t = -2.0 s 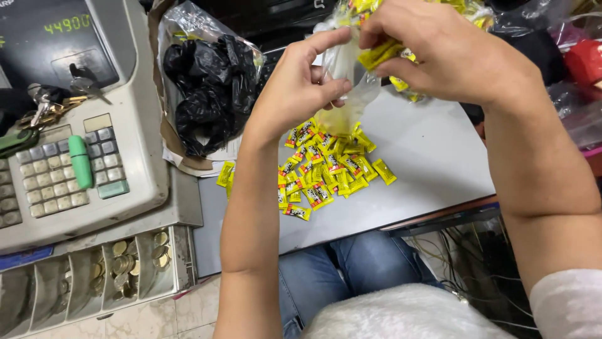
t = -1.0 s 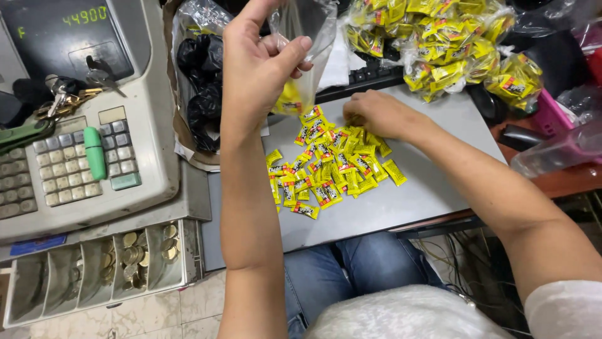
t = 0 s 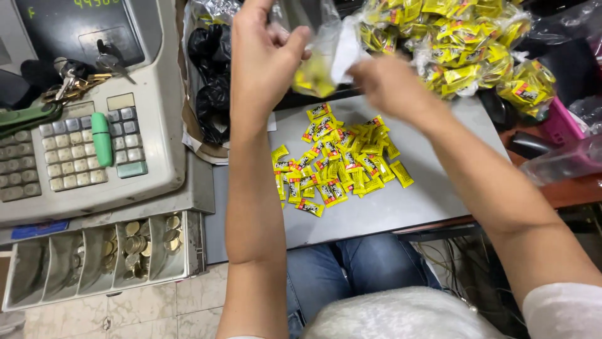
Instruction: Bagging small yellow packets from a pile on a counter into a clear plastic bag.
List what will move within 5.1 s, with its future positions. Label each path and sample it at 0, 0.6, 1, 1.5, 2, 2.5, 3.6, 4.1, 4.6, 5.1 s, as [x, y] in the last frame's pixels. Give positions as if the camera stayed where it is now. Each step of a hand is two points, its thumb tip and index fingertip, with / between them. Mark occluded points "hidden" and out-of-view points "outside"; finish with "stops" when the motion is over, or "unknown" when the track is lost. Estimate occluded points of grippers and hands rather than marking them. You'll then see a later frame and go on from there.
clear plastic bag: [316, 52] [304, 59] [336, 74] [342, 67] [316, 56] [338, 74] [334, 78] stops
bunch of small yellow packets: hidden [348, 112] [370, 36] hidden hidden hidden hidden hidden hidden hidden
bunch of small yellow packets: hidden hidden hidden hidden hidden hidden [391, 130] [393, 127] [402, 109] [393, 83]
left hand: [304, 31]/outside [303, 29]/outside [342, 63]/[343, 16] [337, 56]/[337, 6] [321, 33]/outside [333, 63]/[333, 20] [333, 66]/[334, 25] [334, 66]/[335, 24] [335, 69]/[336, 26] [339, 70]/[340, 27]
right hand: [356, 85]/[339, 80] [348, 116]/[343, 116] [372, 38]/[388, 24] [373, 25]/[364, 18] [360, 110]/[341, 105] [379, 105]/[373, 103] [388, 136]/[382, 130] [384, 141]/[386, 123] [401, 118]/[397, 108] [396, 87]/[401, 79]

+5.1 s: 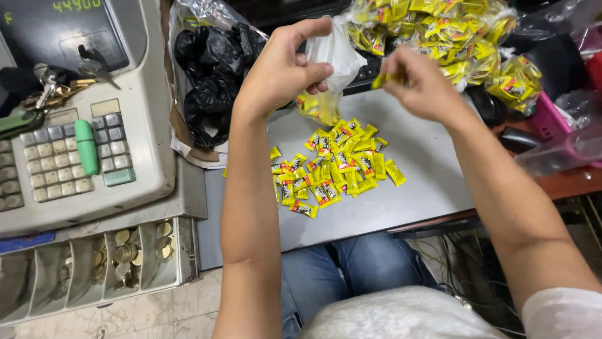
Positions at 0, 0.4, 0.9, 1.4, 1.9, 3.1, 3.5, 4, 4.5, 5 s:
clear plastic bag: [325, 80] [321, 80] [317, 79] [335, 76] [330, 85] [419, 58] [351, 79] [421, 142] [419, 132] [439, 118]
bunch of small yellow packets: [384, 80] [342, 21] hidden hidden hidden hidden hidden hidden hidden hidden
bunch of small yellow packets: hidden hidden [366, 131] [373, 126] [322, 48] hidden hidden hidden hidden hidden
left hand: [329, 68]/[329, 24] [326, 67]/[325, 21] [317, 62]/[315, 26] [317, 63]/[318, 26] [317, 65]/[323, 23] [318, 82]/[329, 84] [338, 97]/[331, 103] [355, 107]/[372, 88] [354, 107]/[360, 100] [365, 106]/[368, 104]
right hand: [387, 84]/[392, 76] [335, 40]/[338, 9] [372, 105]/[349, 85] [376, 133]/[370, 122] [327, 58]/[322, 38] [399, 76]/[385, 88] [360, 110]/[355, 111] [369, 100]/[371, 82] [361, 117]/[369, 94] [368, 109]/[366, 101]

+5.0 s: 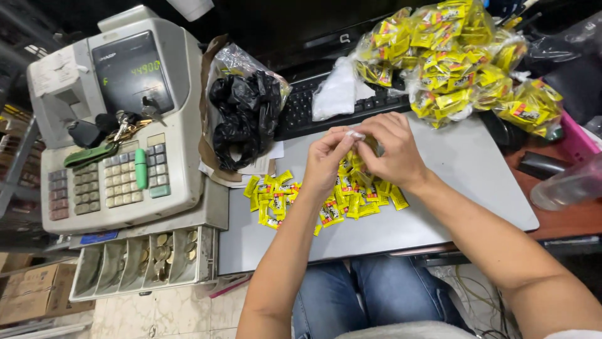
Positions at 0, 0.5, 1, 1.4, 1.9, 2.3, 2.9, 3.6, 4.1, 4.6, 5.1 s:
clear plastic bag: [360, 153] [362, 156] [390, 88] [371, 108] stops
clear plastic bag: hidden hidden hidden hidden [329, 88] [325, 93] [318, 112] [368, 137] [366, 123] [321, 114] [324, 118]
left hand: [355, 138]/[360, 136] [358, 142]/[356, 141] [318, 129]/[320, 128] [330, 133]/[329, 128] [343, 128]/[338, 114] [349, 130]/[338, 108] [324, 124]/[325, 114] [325, 134]/[315, 111] [321, 124]/[308, 116] [309, 114]/[291, 114] [301, 119]/[293, 125]
right hand: [359, 140]/[355, 134] [351, 162]/[354, 123] [352, 98]/[354, 92] [337, 99]/[330, 98] [340, 103]/[331, 97] [338, 98]/[336, 91] [350, 90]/[365, 79] [383, 93]/[396, 81] [401, 92]/[383, 67] [311, 116]/[322, 91] [350, 120]/[345, 107]

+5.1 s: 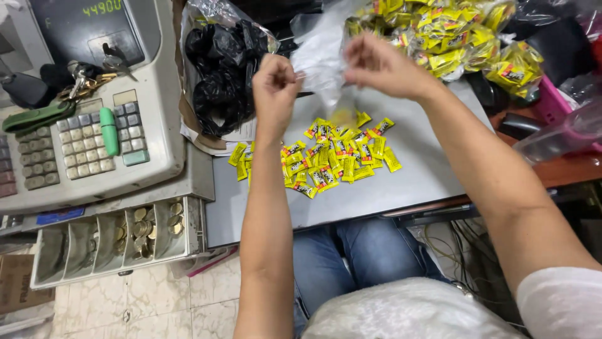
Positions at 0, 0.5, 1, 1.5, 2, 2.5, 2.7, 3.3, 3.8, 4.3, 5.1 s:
clear plastic bag: [326, 75] [322, 59] [330, 98] [346, 71] [346, 84] [322, 70] [325, 69] [333, 79] [341, 70] [343, 71] [351, 84]
bunch of small yellow packets: hidden [367, 104] [344, 52] hidden hidden hidden hidden hidden hidden hidden hidden
small yellow packet: hidden [384, 127] [384, 127] [386, 132] [340, 73] hidden hidden hidden hidden hidden hidden
bunch of small yellow packets: hidden hidden hidden hidden hidden [360, 131] [358, 131] [347, 47] hidden hidden hidden
bunch of small yellow packets: hidden hidden hidden hidden hidden hidden hidden [382, 150] [378, 154] [388, 120] [369, 44]
left hand: [301, 76]/[294, 82] [299, 45]/[323, 30] [335, 66]/[355, 25] [335, 60]/[350, 21] [333, 76]/[345, 30] [312, 65]/[319, 27] [316, 66]/[324, 26] [339, 69]/[345, 27] [331, 61]/[341, 30] [337, 65]/[348, 27] [349, 75]/[358, 33]
right hand: [353, 79]/[348, 65] [375, 111]/[370, 109] [360, 61]/[349, 62] [400, 134]/[397, 132] [370, 56]/[364, 58] [354, 144]/[347, 133] [357, 137]/[354, 132] [345, 58]/[352, 47] [394, 160]/[360, 152] [398, 124]/[390, 120] [377, 48]/[376, 39]

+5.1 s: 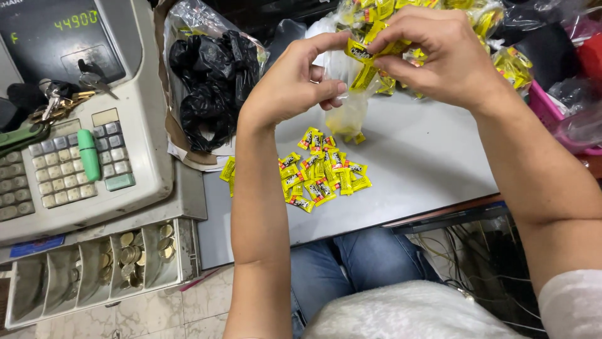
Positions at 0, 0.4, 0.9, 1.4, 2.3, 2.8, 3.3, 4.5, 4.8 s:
clear plastic bag: [346, 94] [342, 91] [343, 86] [307, 74] [343, 74] [354, 98] [306, 71] [351, 87] [310, 74]
small yellow packet: [358, 137] [358, 137] [358, 137] [360, 133] [350, 102] [340, 73] hidden hidden hidden
left hand: [344, 86]/[352, 42] [342, 82]/[348, 37] [331, 74]/[337, 24] [306, 64]/[305, 18] [330, 71]/[338, 33] [353, 89]/[368, 48] [288, 65]/[295, 25] [332, 68]/[339, 28] [306, 64]/[310, 23]
right hand: [373, 58]/[373, 49] [365, 68]/[363, 56] [362, 56]/[348, 36] [366, 135]/[357, 136] [376, 117]/[371, 118] [360, 80]/[359, 77] [329, 150]/[303, 137] [351, 28]/[361, 8] [355, 124]/[343, 119]

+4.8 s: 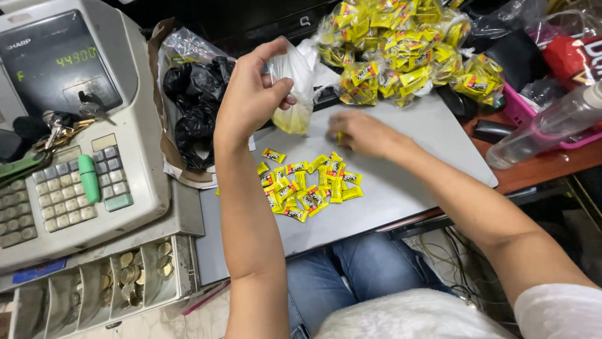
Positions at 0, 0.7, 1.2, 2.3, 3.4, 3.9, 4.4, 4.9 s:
clear plastic bag: [293, 92] [350, 108] [323, 102] [308, 99] [282, 102] [310, 109] [276, 96] [277, 95]
bunch of small yellow packets: hidden hidden hidden hidden [334, 164] [334, 164] [329, 160] [329, 68]
left hand: [288, 83]/[289, 46] [324, 100]/[336, 63] [314, 93]/[322, 57] [283, 91]/[287, 50] [277, 88]/[278, 53] [293, 93]/[302, 55] [271, 81]/[268, 48] [271, 81]/[272, 44]
right hand: [343, 137]/[331, 133] [391, 93]/[394, 83] outside [440, 152]/[429, 141] [342, 89]/[332, 87] [292, 63]/[289, 52] [335, 161]/[326, 154] [332, 89]/[323, 55]

